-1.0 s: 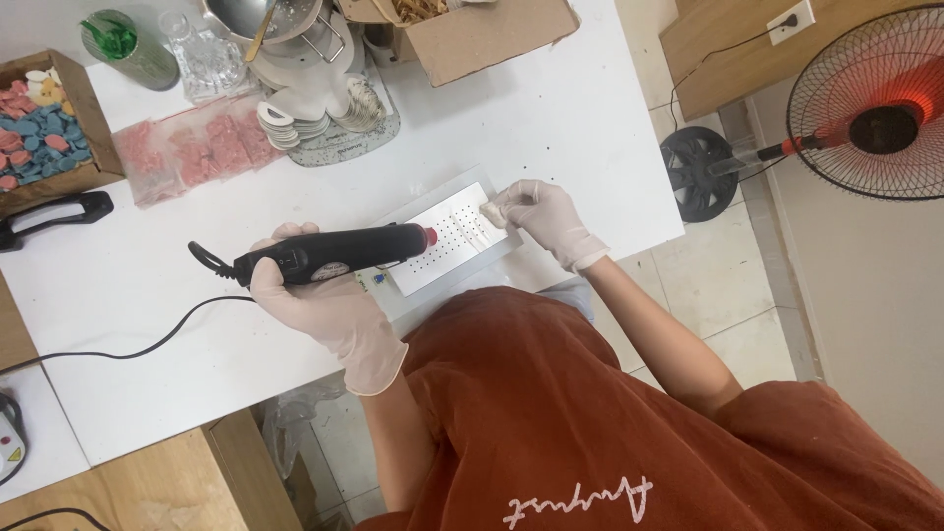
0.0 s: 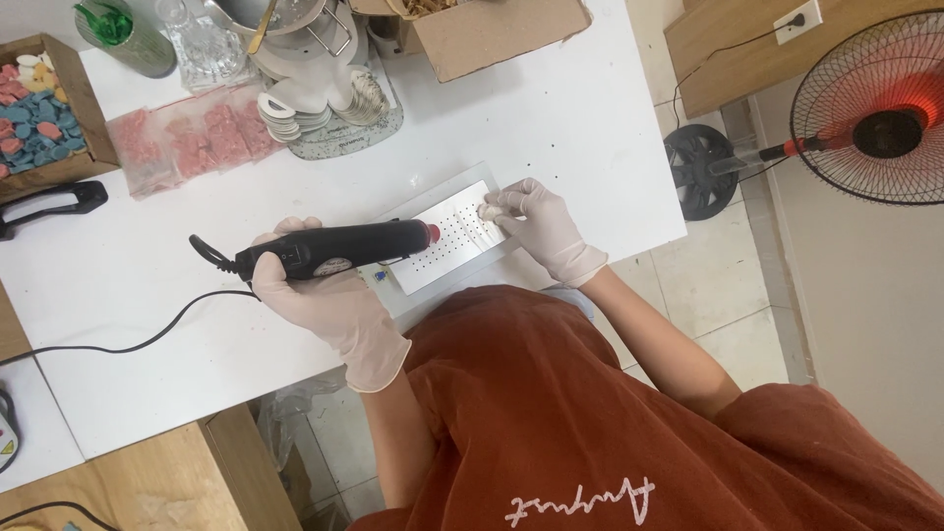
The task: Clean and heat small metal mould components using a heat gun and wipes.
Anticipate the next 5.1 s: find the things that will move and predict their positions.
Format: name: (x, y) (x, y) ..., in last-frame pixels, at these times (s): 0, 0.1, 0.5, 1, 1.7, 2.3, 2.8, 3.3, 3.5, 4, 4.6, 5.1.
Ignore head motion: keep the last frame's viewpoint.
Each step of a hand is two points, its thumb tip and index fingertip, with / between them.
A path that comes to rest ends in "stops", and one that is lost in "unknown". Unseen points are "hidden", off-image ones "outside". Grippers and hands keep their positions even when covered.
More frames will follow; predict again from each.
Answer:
black heat gun with red nozzle: (338, 248) (334, 248) (326, 248) (324, 250) (316, 257) (317, 257) (335, 250) (336, 254) (336, 252) (277, 286) (267, 294) (309, 199)
small crumpled white wipe: (490, 212) (485, 206) (448, 223) (440, 219) (471, 211) (474, 242) (491, 228) (523, 233) (483, 207) (436, 215) (425, 246) (435, 264)
left hand: (268, 261)/(275, 237) (264, 260)/(272, 236) (251, 261)/(261, 234) (251, 267)/(259, 240) (236, 274)/(251, 249) (231, 276)/(246, 249) (249, 265)/(266, 238) (249, 274)/(265, 244) (245, 275)/(259, 242) (174, 325)/(189, 295) (169, 332)/(194, 299) (277, 189)/(260, 179)
right hand: (492, 219)/(486, 200) (488, 213)/(481, 192) (458, 234)/(442, 222) (455, 228)/(438, 215) (483, 224)/(460, 209) (486, 245)/(470, 236) (490, 242)/(484, 244) (533, 240)/(528, 246) (491, 213)/(480, 203) (441, 227)/(435, 221) (428, 247)/(429, 250) (450, 269)/(429, 261)

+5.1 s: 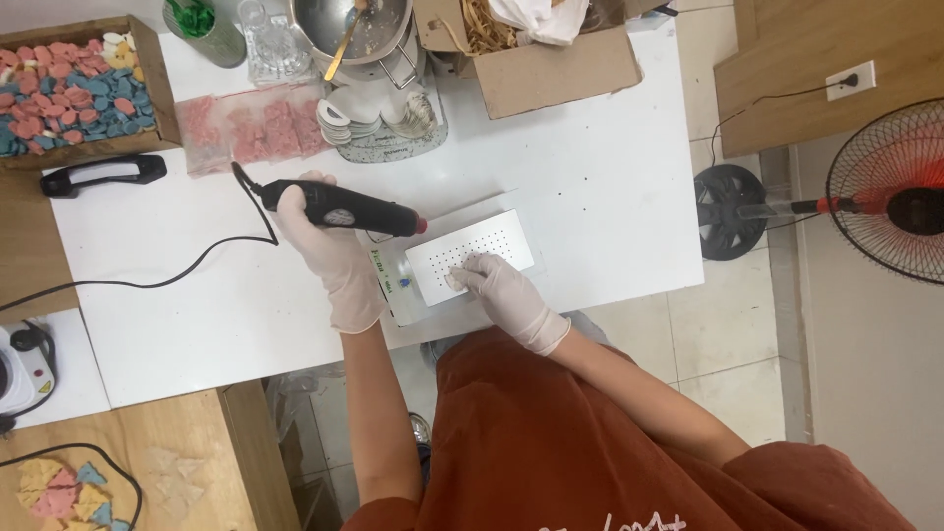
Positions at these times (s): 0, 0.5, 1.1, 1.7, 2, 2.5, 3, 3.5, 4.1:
black heat gun with red nozzle: (348, 208) (391, 177) (412, 168) (408, 168) (390, 171) (411, 168) (423, 162) (426, 163) (450, 156)
left hand: (320, 197)/(306, 184) (348, 155)/(349, 147) (374, 146)/(378, 134) (365, 146)/(375, 136) (347, 149)/(357, 139) (376, 143)/(385, 135) (388, 137)/(400, 131) (389, 140)/(395, 132) (420, 133)/(416, 126)

